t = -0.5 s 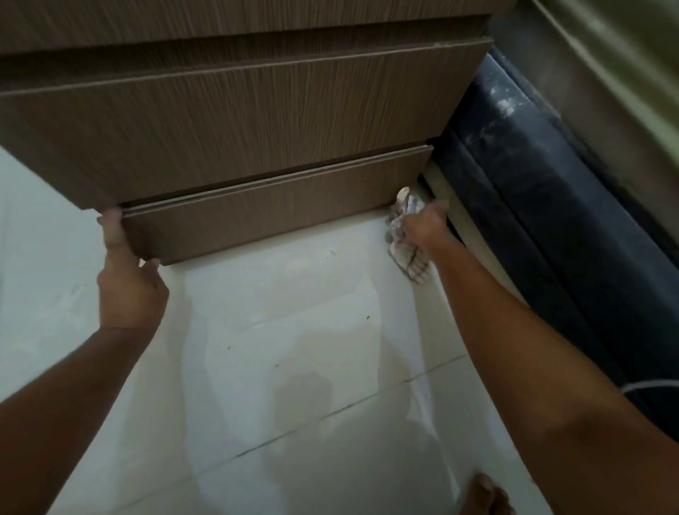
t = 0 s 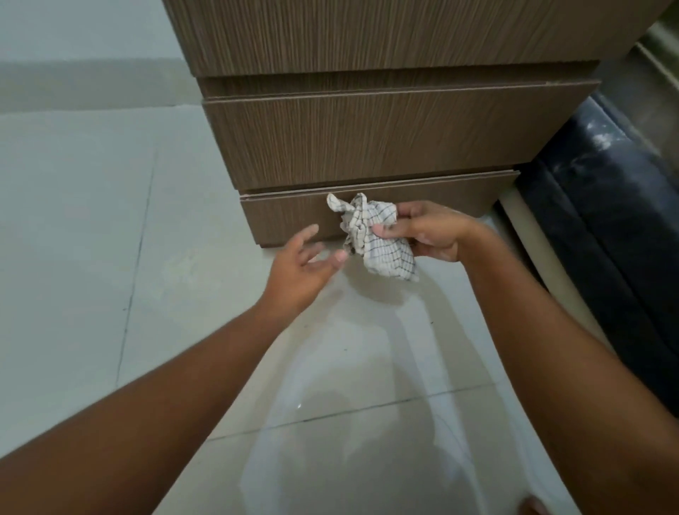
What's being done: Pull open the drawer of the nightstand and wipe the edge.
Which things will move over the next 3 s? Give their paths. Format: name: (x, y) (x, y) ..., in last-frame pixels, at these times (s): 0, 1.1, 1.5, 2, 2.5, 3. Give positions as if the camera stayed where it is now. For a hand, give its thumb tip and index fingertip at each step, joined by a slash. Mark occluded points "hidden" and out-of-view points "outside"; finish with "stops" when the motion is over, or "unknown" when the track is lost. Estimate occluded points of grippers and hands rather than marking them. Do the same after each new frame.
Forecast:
white checkered cloth: (377, 238) (370, 212) (363, 208) (373, 211) (486, 130) outside
left hand: (342, 256)/(317, 231) (358, 220)/(356, 210) (343, 187)/(356, 198) (358, 191)/(371, 198) (467, 134)/(456, 117) outside
right hand: (375, 234)/(370, 227) (383, 195)/(381, 183) (382, 217)/(377, 204) (387, 216)/(393, 193) (511, 123)/(497, 111) outside

